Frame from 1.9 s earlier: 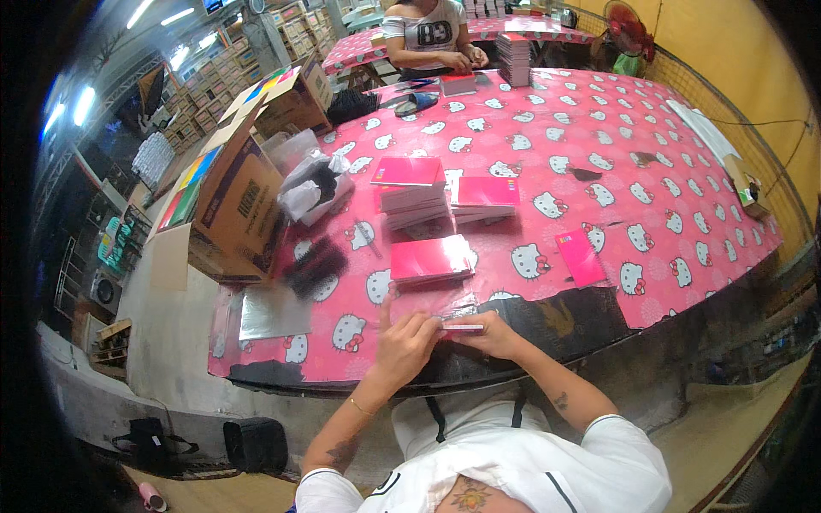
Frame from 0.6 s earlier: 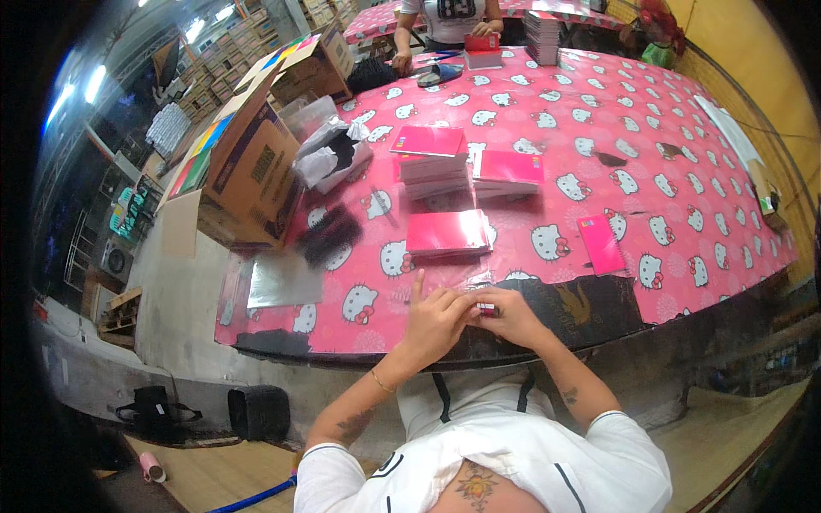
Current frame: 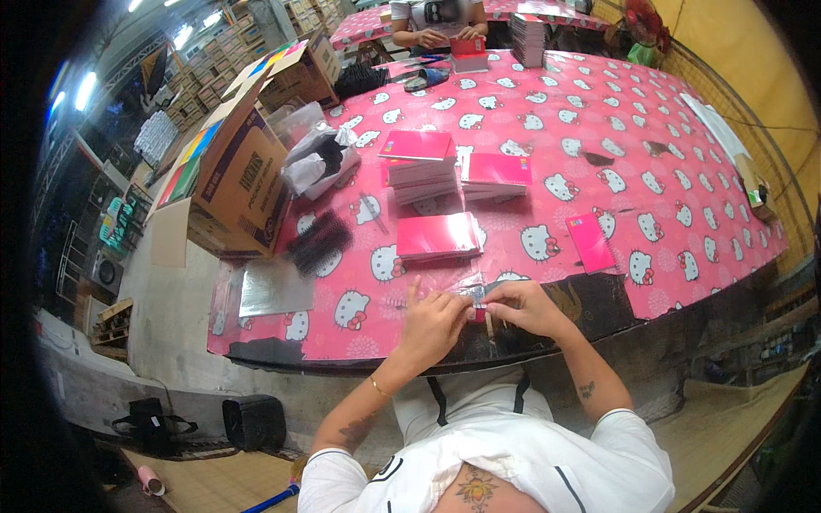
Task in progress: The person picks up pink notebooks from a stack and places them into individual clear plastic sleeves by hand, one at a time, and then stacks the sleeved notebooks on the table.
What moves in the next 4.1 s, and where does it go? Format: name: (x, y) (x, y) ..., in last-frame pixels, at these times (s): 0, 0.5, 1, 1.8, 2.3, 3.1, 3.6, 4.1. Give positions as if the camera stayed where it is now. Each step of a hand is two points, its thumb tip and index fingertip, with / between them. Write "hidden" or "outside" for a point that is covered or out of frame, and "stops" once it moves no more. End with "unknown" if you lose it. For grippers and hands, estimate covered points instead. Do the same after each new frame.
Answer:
pink notebook: (467, 309) (461, 301) (494, 300) (586, 246) stops
pink notebook: (436, 235) (436, 235) (436, 235) (436, 235) (443, 233) (442, 234) (445, 295) (455, 299)
black spiral coil: (472, 299) (465, 293) (493, 293) (567, 250) stops
left hand: (469, 313)/(467, 303) (473, 316)/(467, 306) (473, 303)/(469, 281) (425, 279)/(413, 258) (442, 263)/(417, 235) (339, 237)/(332, 230) (413, 301)/(413, 274) (431, 314)/(433, 288)
right hand: (490, 309)/(486, 302) (483, 307)/(491, 298) (522, 311)/(509, 295) (494, 295)/(495, 265) (459, 249)/(476, 216) (466, 255)/(460, 235) (471, 294)/(460, 281) (459, 304)/(463, 279)

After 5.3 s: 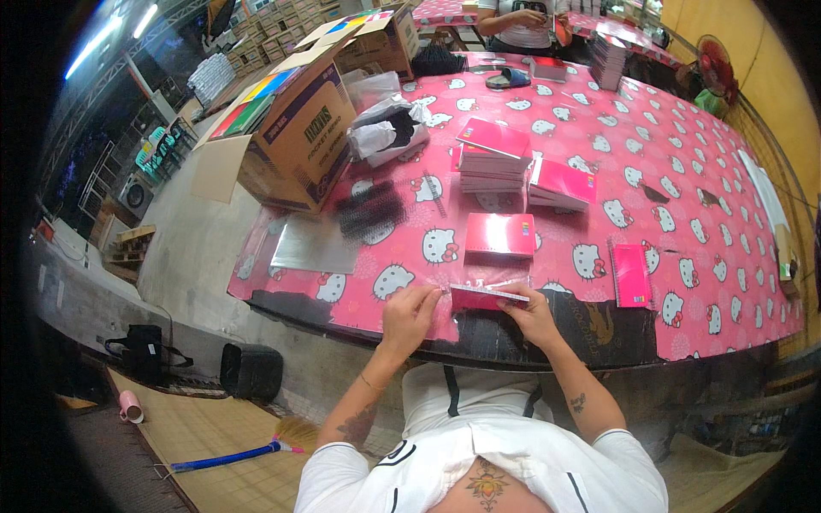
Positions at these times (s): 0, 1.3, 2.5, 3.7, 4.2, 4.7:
pink notebook: (488, 298) (505, 291) (502, 297) (498, 299) stops
black spiral coil: (443, 289) (446, 293) (441, 289) (453, 287) (449, 290) (462, 290)
left hand: (438, 296)/(435, 290) (436, 292)/(440, 268) (350, 221)/(347, 218) (445, 284)/(442, 267) (454, 292)/(454, 286) (461, 302)/(464, 284)
right hand: (498, 303)/(495, 292) (515, 298)/(514, 287) (513, 306)/(512, 293) (509, 307)/(506, 294) stops

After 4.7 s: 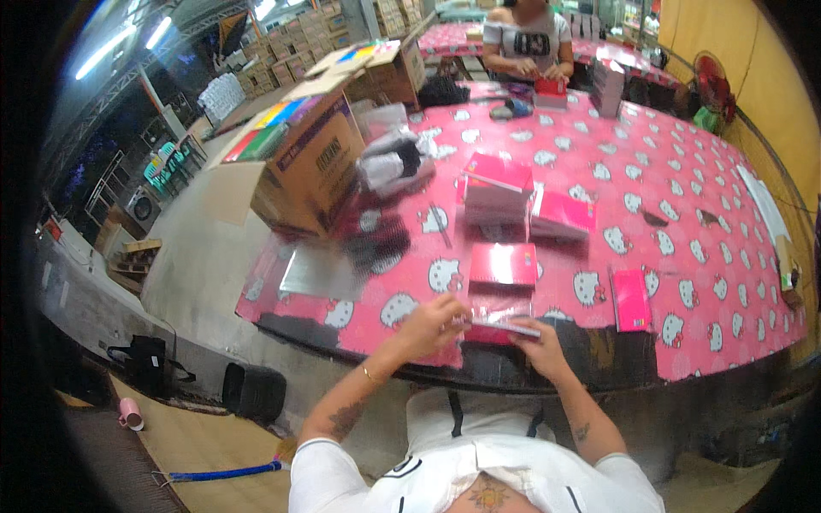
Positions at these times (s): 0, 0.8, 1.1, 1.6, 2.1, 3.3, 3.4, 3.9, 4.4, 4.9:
pink notebook: (500, 331) (504, 334) (499, 329) (502, 332) (489, 332) (493, 340) (493, 340) (497, 342) (500, 340) (544, 315)
black spiral coil: (467, 318) (476, 320) (482, 313) (494, 322) (469, 319) (486, 333) (487, 332) (498, 334) (502, 326) hidden
left hand: (466, 329)/(469, 312) (494, 348)/(472, 302) (495, 349)/(472, 298) (495, 346)/(488, 309) (504, 368)/(489, 323) (497, 344)/(499, 326) (497, 344)/(500, 330) (498, 341)/(499, 331) (498, 343)/(497, 335) (535, 326)/(537, 312)
right hand: (511, 339)/(508, 325) (503, 341)/(501, 327) (502, 340)/(499, 325) (501, 339)/(497, 325) (495, 344)/(490, 326) (486, 347)/(483, 333) (486, 348)/(482, 334) (513, 347)/(509, 330) (516, 346)/(515, 337) (529, 344)/(550, 302)

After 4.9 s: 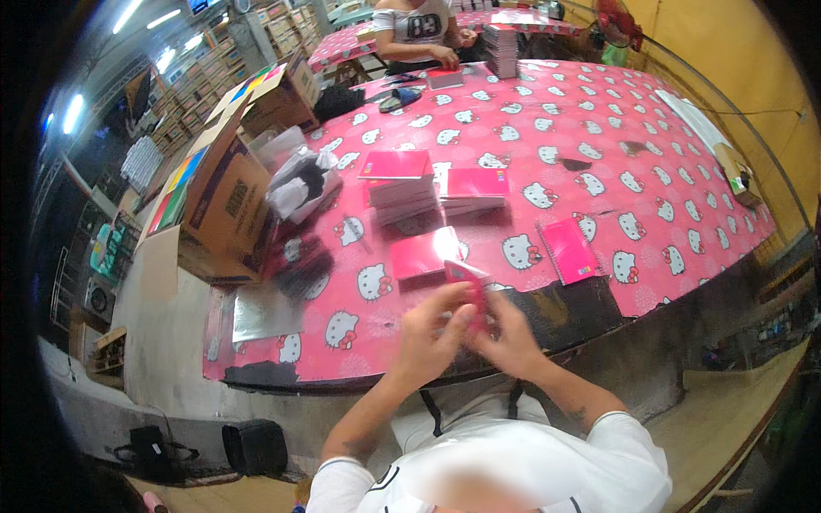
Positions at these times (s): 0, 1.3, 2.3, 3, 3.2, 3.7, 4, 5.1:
pink notebook: (470, 295) (571, 253) stops
pink notebook: (425, 251) (451, 319) (446, 324) (444, 327) (443, 329) (444, 323) (444, 333) (437, 322)
black spiral coil: hidden hidden (386, 325) (419, 320) (419, 319) (415, 313) (428, 324) (421, 312)
left hand: (465, 308)/(463, 294) (373, 300)/(368, 287) (393, 330)/(391, 324) (415, 335)/(409, 320) (417, 330)/(400, 303) (457, 365)/(427, 324) (460, 352)/(426, 312) (470, 354)/(443, 314)
right hand: (465, 328)/(475, 280) (461, 326)/(462, 309) (456, 326)/(448, 315) (456, 330)/(447, 319) (456, 330)/(448, 318) (452, 326)/(447, 311) (444, 340)/(440, 322) (454, 332)/(442, 314)

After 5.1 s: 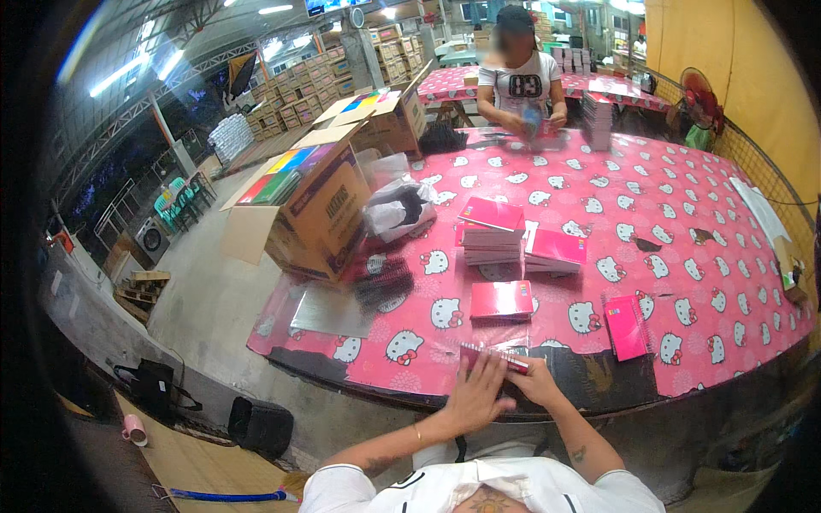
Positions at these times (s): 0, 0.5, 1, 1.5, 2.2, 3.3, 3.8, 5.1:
pink notebook: (494, 363) (491, 365) (504, 367) (515, 375) (548, 335) (630, 321) stops
pink notebook: (500, 299) (500, 299) (500, 299) (500, 299) (500, 299) (518, 366) stops
black spiral coil: (482, 350) (475, 353) (507, 359) (515, 359) hidden (611, 321) stops
black spiral coil: hidden hidden hidden hidden hidden hidden (395, 309) (483, 350)
left hand: (514, 399)/(501, 358) (517, 398)/(505, 354) (509, 371)/(508, 361) (511, 378)/(511, 368) (529, 333)/(532, 310) (399, 297)/(398, 286) (413, 316)/(409, 312) (484, 355)/(485, 343)
right hand: (505, 376)/(499, 357) (501, 381)/(496, 361) (522, 374)/(519, 361) (529, 380)/(529, 376) (573, 363)/(567, 339) (522, 375)/(523, 362) stops

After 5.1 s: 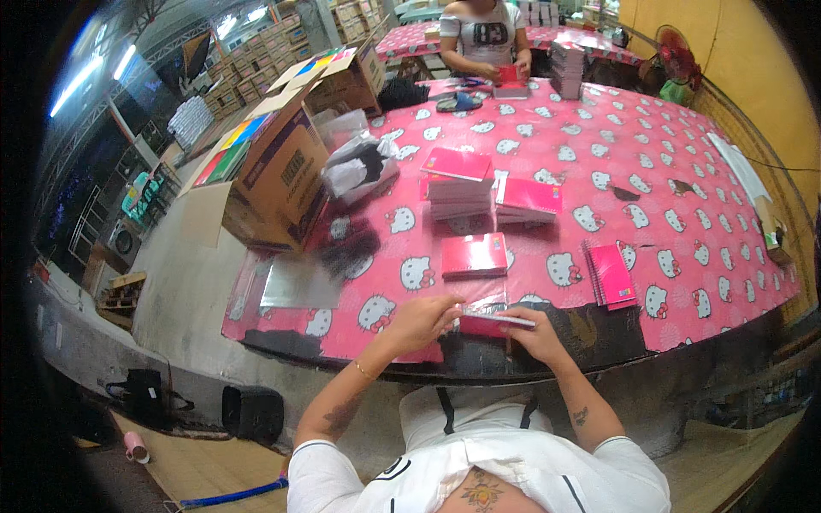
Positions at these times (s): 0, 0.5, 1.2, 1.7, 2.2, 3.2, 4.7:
black spiral coil: (459, 310) (470, 309) (470, 314) (459, 307) (455, 315) (463, 314) (497, 312)
left hand: (461, 315)/(461, 302) (471, 318)/(464, 309) (491, 350)/(468, 302) (492, 350)/(484, 314) (494, 355)/(477, 309) (505, 343)/(502, 313) (493, 323)/(488, 319)
right hand: (502, 330)/(497, 316) (503, 329)/(499, 315) (487, 336)/(485, 318) (489, 332)/(485, 317) (483, 336)/(478, 319) (490, 339)/(489, 322) (514, 320)/(509, 318)

